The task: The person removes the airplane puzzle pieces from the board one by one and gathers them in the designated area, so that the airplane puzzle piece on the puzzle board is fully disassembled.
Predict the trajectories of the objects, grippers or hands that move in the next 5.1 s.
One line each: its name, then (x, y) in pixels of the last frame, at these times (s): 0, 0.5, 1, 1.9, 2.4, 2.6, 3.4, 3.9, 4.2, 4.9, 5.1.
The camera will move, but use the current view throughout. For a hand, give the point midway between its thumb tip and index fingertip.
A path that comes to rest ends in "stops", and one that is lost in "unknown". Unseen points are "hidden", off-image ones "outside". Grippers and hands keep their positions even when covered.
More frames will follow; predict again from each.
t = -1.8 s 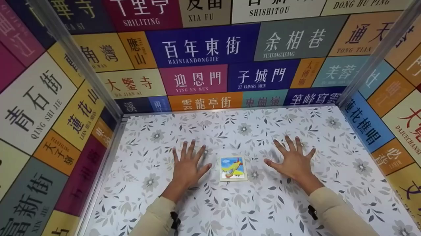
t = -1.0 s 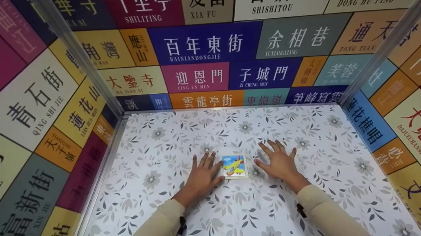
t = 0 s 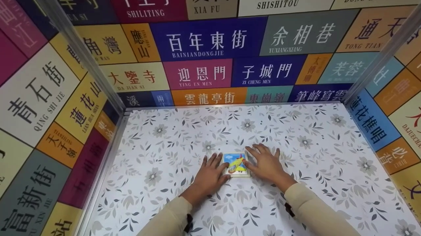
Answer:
blue corner puzzle piece with cloud: (228, 158) (228, 158) (228, 158) (227, 159) (228, 159) (228, 159) (228, 158) (234, 157) (240, 157) (259, 159) (260, 159)
right hand: (249, 151) (240, 155) (233, 155) (232, 155) (233, 156) (234, 157) (232, 153) (237, 153) (246, 153) (263, 155) (264, 155)

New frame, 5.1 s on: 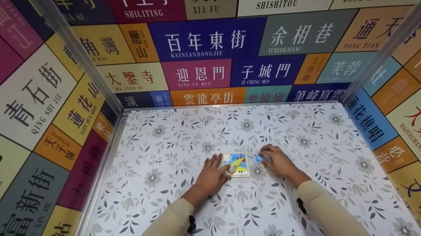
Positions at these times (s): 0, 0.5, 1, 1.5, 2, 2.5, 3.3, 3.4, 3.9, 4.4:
right hand: (263, 155) (263, 154) (264, 154) (264, 153) (250, 152) (237, 155) stops

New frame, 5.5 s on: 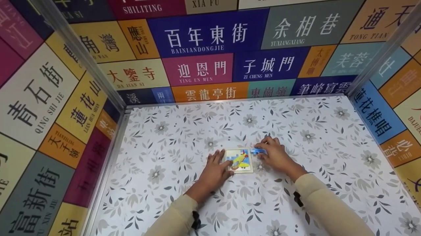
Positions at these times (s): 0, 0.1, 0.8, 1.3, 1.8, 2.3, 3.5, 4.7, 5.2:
blue sky edge puzzle piece: (257, 151) (262, 151) (272, 152) (272, 152) (272, 152) hidden (273, 152) stops
right hand: (260, 148) (264, 148) (276, 148) (275, 149) (271, 147) (252, 149) (247, 152) stops

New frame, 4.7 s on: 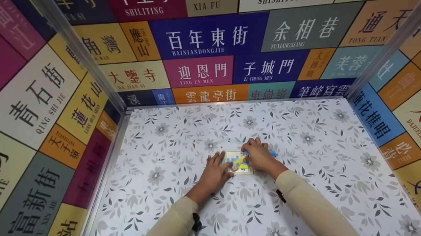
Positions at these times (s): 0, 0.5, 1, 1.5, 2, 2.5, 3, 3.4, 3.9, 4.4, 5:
airplane tail puzzle piece: (245, 155) (244, 154) (247, 155) (259, 155) (275, 155) (283, 154) stops
right hand: (247, 152) (246, 152) (248, 152) (259, 151) (274, 151) (284, 150) (285, 150) (285, 150) (283, 148) (265, 150) (244, 157)

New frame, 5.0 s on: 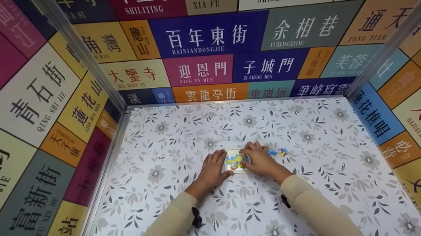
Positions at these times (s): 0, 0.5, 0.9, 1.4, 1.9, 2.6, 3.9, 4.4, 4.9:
blue and yellow wing puzzle piece: (230, 160) (230, 160) (230, 161) (230, 160) (230, 160) (230, 159) (248, 160) (263, 162) (263, 164)
right hand: (244, 155) (235, 157) (234, 157) (235, 157) (235, 157) (236, 156) (254, 158) (266, 160) (267, 162)

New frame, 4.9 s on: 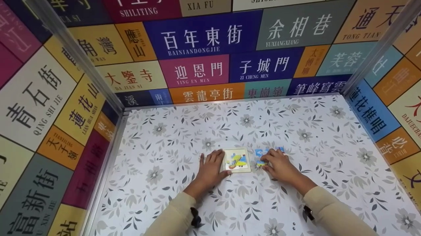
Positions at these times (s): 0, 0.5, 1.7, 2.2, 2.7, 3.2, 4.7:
right hand: (265, 161) (264, 161) (252, 159) (241, 158) (239, 157) (239, 156) (237, 154)

